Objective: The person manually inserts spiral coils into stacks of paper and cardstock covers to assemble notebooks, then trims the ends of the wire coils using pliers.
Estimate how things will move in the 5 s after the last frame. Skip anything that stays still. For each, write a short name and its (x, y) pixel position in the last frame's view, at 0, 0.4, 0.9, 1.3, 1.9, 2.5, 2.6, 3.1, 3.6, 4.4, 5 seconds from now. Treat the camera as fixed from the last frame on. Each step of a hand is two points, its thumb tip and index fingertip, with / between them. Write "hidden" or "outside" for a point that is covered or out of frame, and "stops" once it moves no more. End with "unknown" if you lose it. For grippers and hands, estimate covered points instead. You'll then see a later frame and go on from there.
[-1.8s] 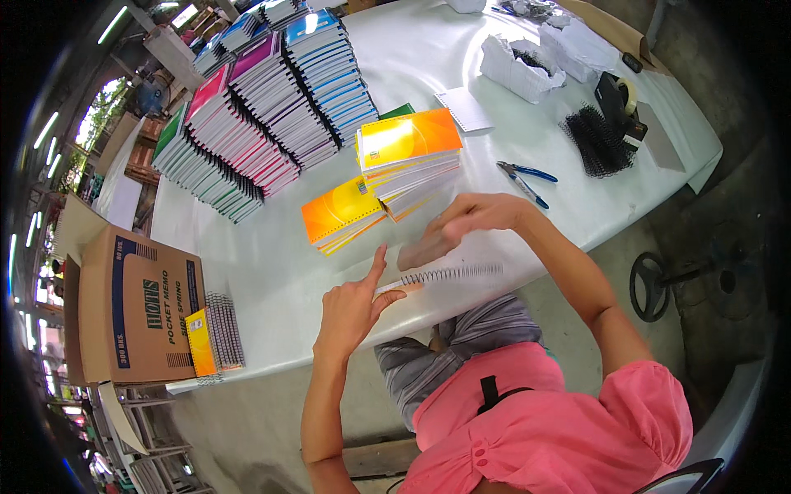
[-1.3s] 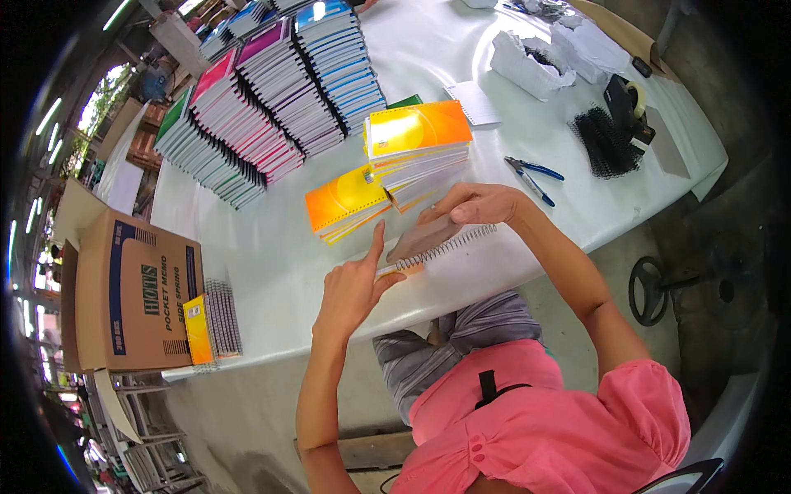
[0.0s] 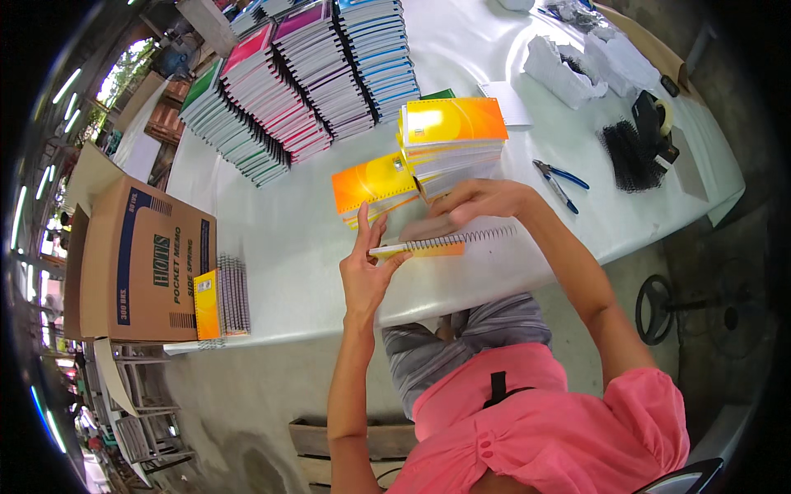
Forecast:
brown rubbing pad: (428, 228) (425, 232) (425, 225) (474, 206) (502, 210) stops
blue-handled pliers: (557, 180) (557, 180) (557, 180) (557, 180) (537, 188) (438, 285) (436, 290) (566, 162) (567, 171) (575, 180) (575, 180)
yellow-orange pocket notebook: (418, 248) (429, 250) (433, 248) (438, 252) (419, 237) (413, 233) (401, 238) (196, 288) (204, 302) stops
black spiral coil: (460, 238) (458, 245) (445, 239) (444, 243) (422, 229) (419, 230) (407, 237) (195, 291) (215, 301) stops
yellow-orange pocket notebook: (372, 183) (372, 183) (372, 183) (372, 183) (372, 183) (372, 183) (372, 183) (372, 183) (372, 183) (375, 183) (436, 314)
left hand: (411, 255)/(361, 201) (415, 252)/(371, 205) (415, 251)/(374, 205) (413, 255)/(402, 219) (419, 254)/(401, 221) (406, 263)/(395, 224) (396, 266)/(390, 228) (204, 305)/(185, 281) (234, 328)/(212, 301) (378, 210)/(382, 175) (416, 331)/(462, 320)
right hand: (447, 235)/(431, 229) (454, 225)/(434, 220) (445, 228)/(428, 220) (490, 230)/(473, 209) (540, 211)/(540, 183) (450, 289)/(437, 270) (445, 294)/(432, 289) (571, 170)/(569, 155) (571, 180)/(573, 162) (550, 202)/(549, 184) (450, 276)/(438, 268)

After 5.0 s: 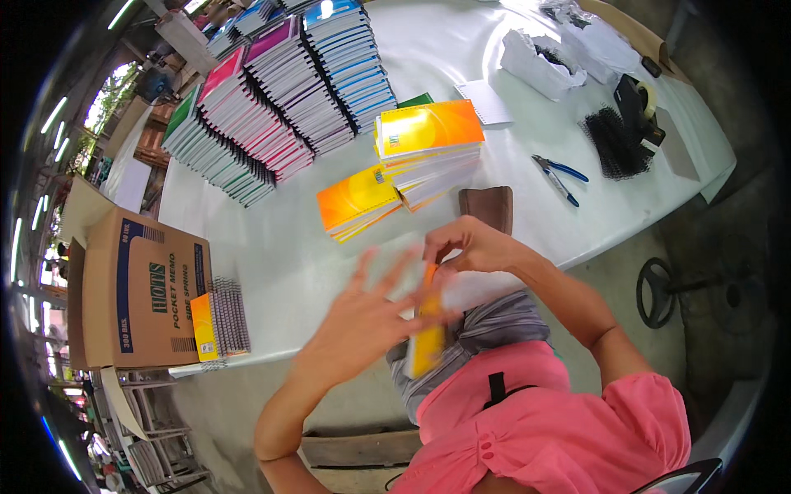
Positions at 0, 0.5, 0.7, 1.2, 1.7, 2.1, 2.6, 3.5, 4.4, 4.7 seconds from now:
brown rubbing pad: (487, 207) (487, 207) (487, 207) (487, 207) (487, 207) (487, 207) (487, 214) (439, 247) (426, 232) (424, 237)
yellow-orange pocket notebook: (428, 321) (420, 279) (426, 273) (426, 269) (424, 260) (426, 259) (439, 282) (406, 274) (394, 261) (396, 258)
black spiral coil: hidden hidden hidden (571, 120) (466, 240) (471, 238) (473, 259) (463, 264) (443, 250) (443, 251)
left hand: (408, 340)/(453, 326) (423, 284)/(419, 247) (430, 279)/(430, 246) (427, 272)/(425, 236) (437, 265)/(425, 231) (440, 261)/(432, 221) (450, 290)/(458, 257) (413, 285)/(396, 221) (395, 272)/(365, 208) (399, 266)/(350, 212)
right hand: (439, 283)/(426, 276) (488, 199)/(484, 190) (580, 122)/(584, 120) (563, 128)/(559, 119) (452, 254)/(442, 242) (458, 249)/(450, 245) (500, 242)/(492, 216) (455, 240)/(437, 248) (442, 230)/(423, 228) (439, 226)/(422, 228)

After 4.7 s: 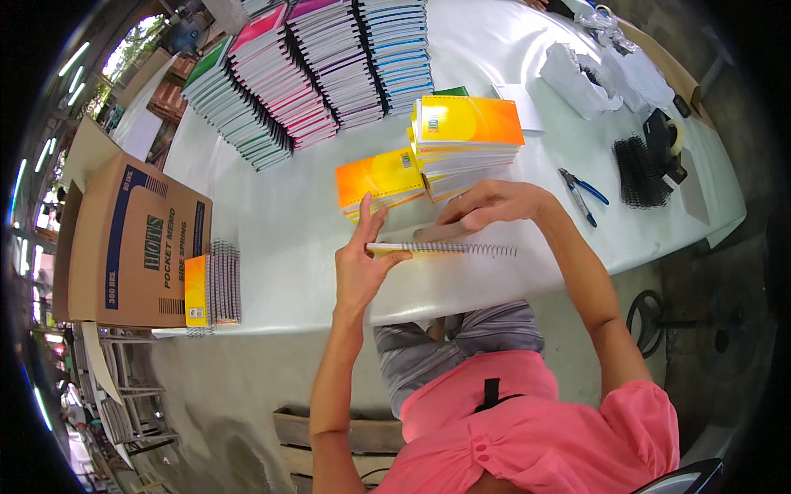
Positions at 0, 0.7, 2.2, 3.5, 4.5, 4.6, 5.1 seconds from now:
brown rubbing pad: (442, 231) (431, 227) (527, 211) stops
blue-handled pliers: (580, 191) (580, 191) (443, 282) (581, 177) (584, 186) stops
yellow-orange pocket notebook: (409, 248) (432, 243) (438, 246) (193, 283) (198, 292) stops
black spiral coil: (459, 248) (451, 240) (434, 238) (199, 279) (196, 289) (194, 291) (199, 284)
left hand: (410, 256)/(368, 193) (422, 246)/(381, 191) (423, 267)/(416, 230) (197, 306)/(185, 280) (200, 346)/(184, 338) (212, 332)/(193, 323) (266, 285)/(242, 265)
right hand: (461, 222)/(440, 221) (456, 222)/(438, 216) (456, 298)/(458, 266) (583, 181)/(588, 169) (217, 306)/(208, 300) (229, 297)/(216, 291) (406, 184)/(380, 164)

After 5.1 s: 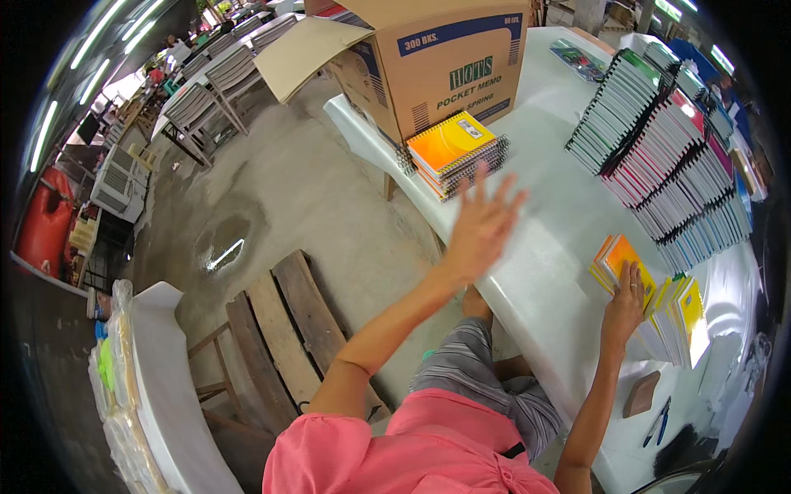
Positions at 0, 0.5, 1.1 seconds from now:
yellow-orange pocket notebook: (628, 266) (616, 265) (583, 322)
left hand: (512, 218)/(527, 189) (593, 260)/(597, 271) (571, 319)/(588, 291)
right hand: (621, 290)/(629, 262) (627, 288)/(636, 264) (583, 337)/(590, 323)

